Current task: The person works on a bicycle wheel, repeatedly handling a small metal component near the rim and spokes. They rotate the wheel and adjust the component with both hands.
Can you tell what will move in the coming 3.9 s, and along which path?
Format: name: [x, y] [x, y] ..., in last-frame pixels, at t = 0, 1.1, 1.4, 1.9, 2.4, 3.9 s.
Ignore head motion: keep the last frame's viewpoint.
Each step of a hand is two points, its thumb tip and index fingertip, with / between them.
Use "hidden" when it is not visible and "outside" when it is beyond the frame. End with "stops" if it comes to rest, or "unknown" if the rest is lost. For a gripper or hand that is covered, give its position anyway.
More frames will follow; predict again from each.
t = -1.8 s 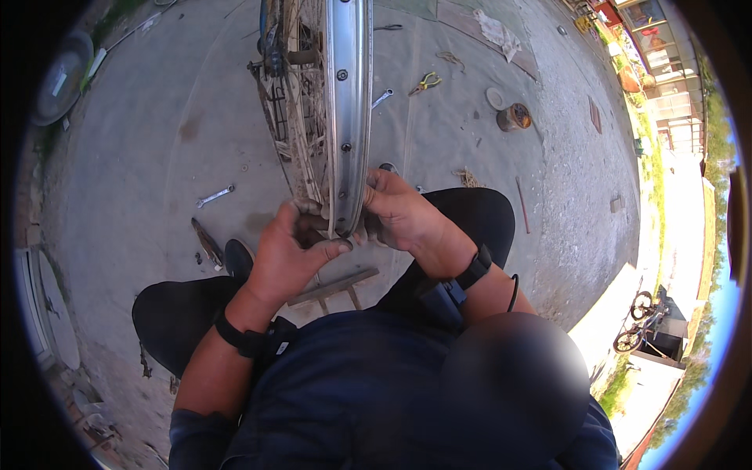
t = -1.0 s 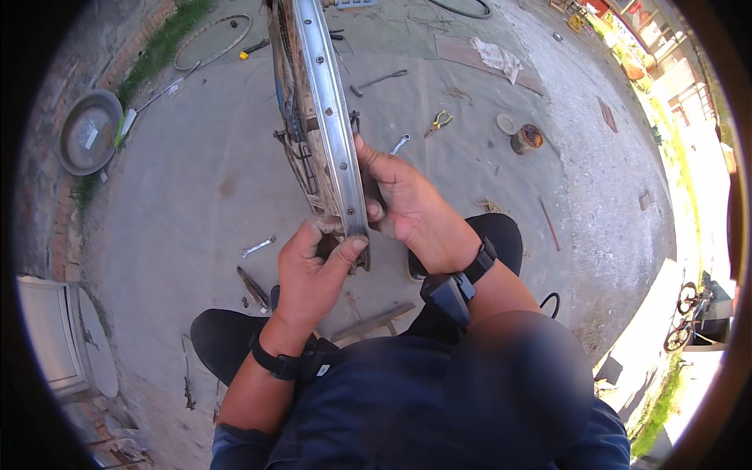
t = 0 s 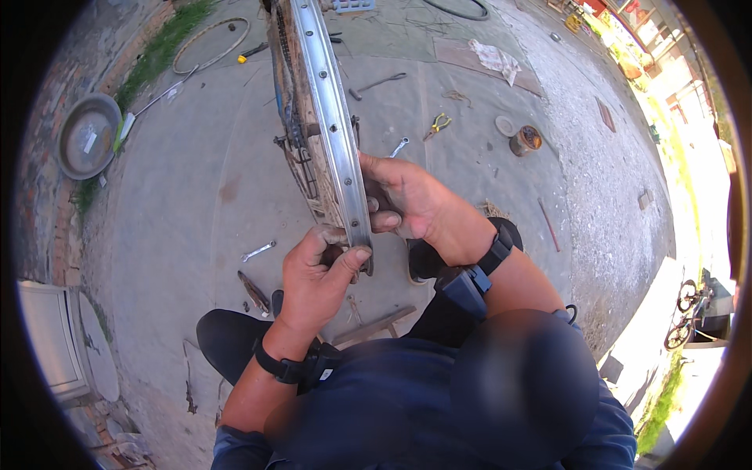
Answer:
spoked bicycle wheel without tire: [330, 127] [336, 133] [345, 139] [352, 142] stops
left hand: [365, 250]/[350, 243] [364, 277]/[354, 265] [368, 286]/[360, 271] [370, 286]/[362, 272] [373, 287]/[357, 279] [369, 284]/[360, 269]
right hand: [349, 145]/[335, 179] [337, 215]/[340, 225] [344, 247]/[350, 253] [348, 253]/[356, 256] [351, 248]/[352, 247] [359, 223]/[354, 236]

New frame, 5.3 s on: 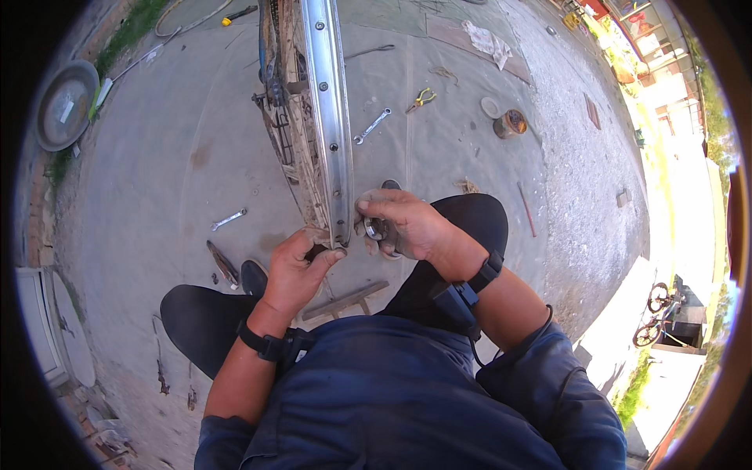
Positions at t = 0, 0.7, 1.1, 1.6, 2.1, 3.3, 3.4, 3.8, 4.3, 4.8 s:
spoked bicycle wheel without tire: [325, 108] [330, 108] [332, 109] [336, 108] [336, 108] [347, 86] [350, 91] [351, 95] [356, 94] [366, 97]
round metal spoke wrench: [375, 228] [378, 222] [377, 222] [380, 239] [356, 277] [288, 164] [289, 172] [302, 185] [316, 202] [330, 216]
left hand: [341, 255]/[331, 240] [341, 253]/[332, 244] [342, 257]/[333, 238] [317, 256]/[312, 243] [357, 295]/[349, 268] [270, 165]/[288, 170] [277, 170]/[296, 177] [274, 171]/[287, 179] [286, 178]/[288, 168] [328, 228]/[333, 204]
right hand: [360, 203]/[352, 215] [353, 237]/[345, 223] [357, 236]/[348, 218] [383, 211]/[364, 223] [359, 251]/[348, 251] [359, 250]/[351, 230] [360, 255]/[351, 239] [374, 247]/[369, 218] [370, 252]/[369, 216] [372, 250]/[369, 231]

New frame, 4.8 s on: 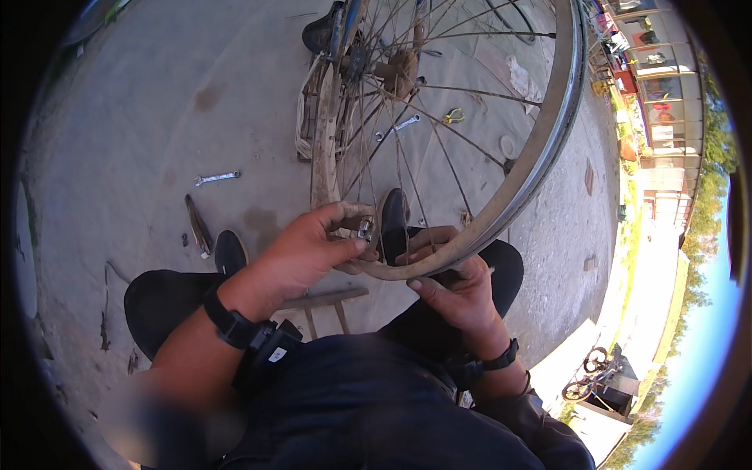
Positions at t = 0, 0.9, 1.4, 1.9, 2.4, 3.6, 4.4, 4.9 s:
spoked bicycle wheel without tire: [441, 112] [455, 136] [461, 148] [462, 151] [462, 153] stops
round metal spoke wrench: [365, 229] [348, 237] [354, 243] [357, 249] [358, 250] [359, 253] [361, 248] [361, 246]
left hand: [363, 243]/[370, 215] [346, 245]/[350, 224] [348, 251]/[355, 230] [348, 257]/[356, 235] [351, 258]/[357, 238] [352, 268]/[354, 239] [356, 264]/[356, 238] [364, 263]/[355, 240]
right hand: [408, 282]/[411, 262] [384, 287]/[381, 260] [388, 272]/[374, 260] [388, 268]/[376, 262] [386, 267]/[379, 267] [385, 276]/[379, 265] [381, 289]/[377, 267] [387, 276]/[381, 268]

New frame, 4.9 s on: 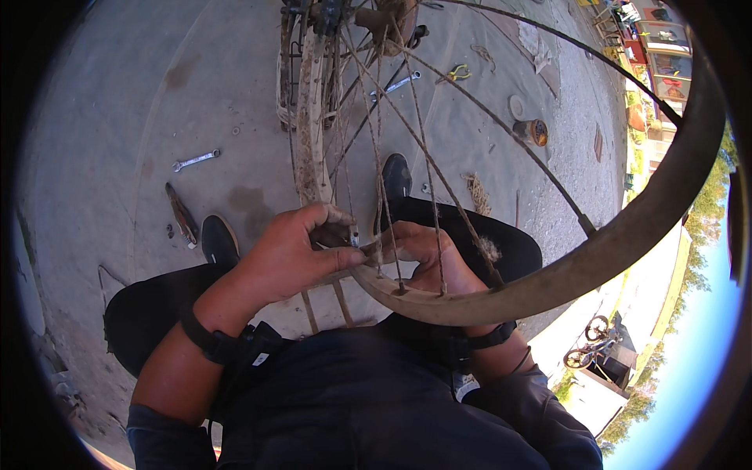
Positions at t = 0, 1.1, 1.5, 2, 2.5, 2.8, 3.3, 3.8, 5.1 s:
left hand: [358, 259]/[347, 229] [352, 252]/[356, 236] [348, 248]/[358, 225] [348, 248]/[360, 231] [344, 248]/[351, 230] [348, 250]/[348, 236] [345, 251]/[345, 234] [345, 245]/[347, 231] [347, 240]/[343, 234]
right hand: [387, 273]/[379, 263] [384, 286]/[377, 262] [382, 287]/[380, 261] [377, 278]/[385, 243] [384, 269]/[368, 224] [389, 261]/[365, 225] [387, 238]/[363, 226] [391, 235]/[364, 221] [366, 277]/[364, 221]

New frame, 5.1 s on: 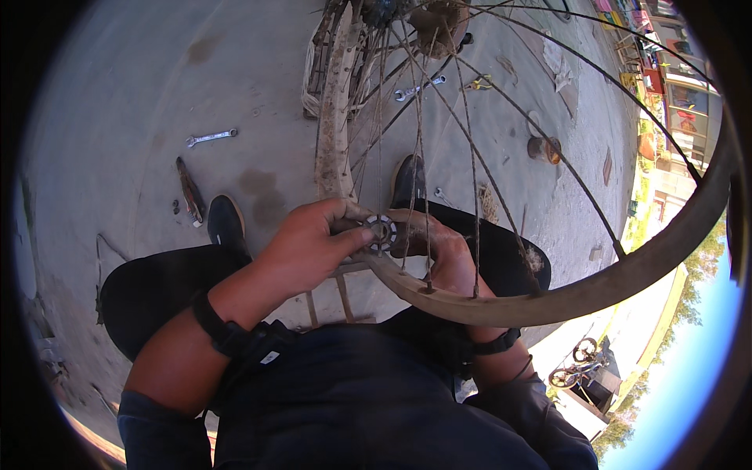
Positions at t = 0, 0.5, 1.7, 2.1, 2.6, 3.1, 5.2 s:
round metal spoke wrench: [378, 233] [378, 225] [353, 197] [354, 199] [343, 223] [350, 211] [376, 236]
left hand: [368, 235]/[363, 228] [363, 232]/[367, 216] [340, 200]/[347, 180] [339, 200]/[348, 182] [344, 219]/[361, 189] [349, 211]/[362, 190] [365, 239]/[366, 225]
right hand: [384, 274]/[387, 218] [386, 278]/[392, 213] [418, 251]/[391, 211] [389, 283]/[392, 214] stops

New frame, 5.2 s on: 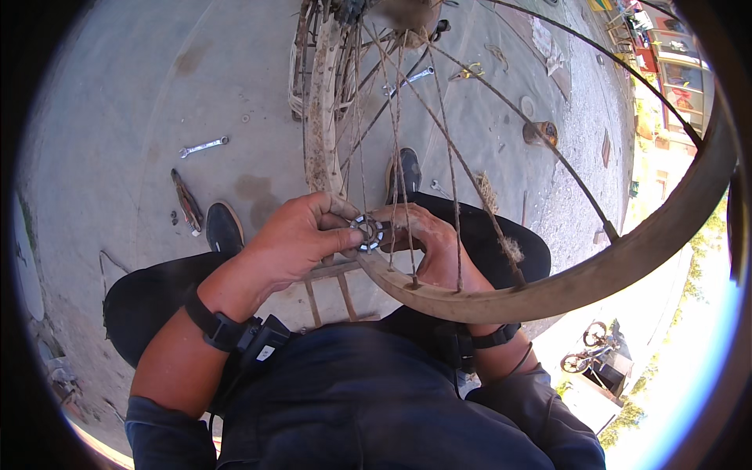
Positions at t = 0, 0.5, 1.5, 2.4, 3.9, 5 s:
left hand: [356, 236]/[356, 223] [350, 241]/[354, 226] [359, 255]/[369, 218] stops
right hand: [378, 275]/[373, 219] [377, 275]/[372, 215] [377, 271]/[376, 220] [380, 270]/[388, 214] [394, 271]/[386, 256] [400, 253]/[386, 224]

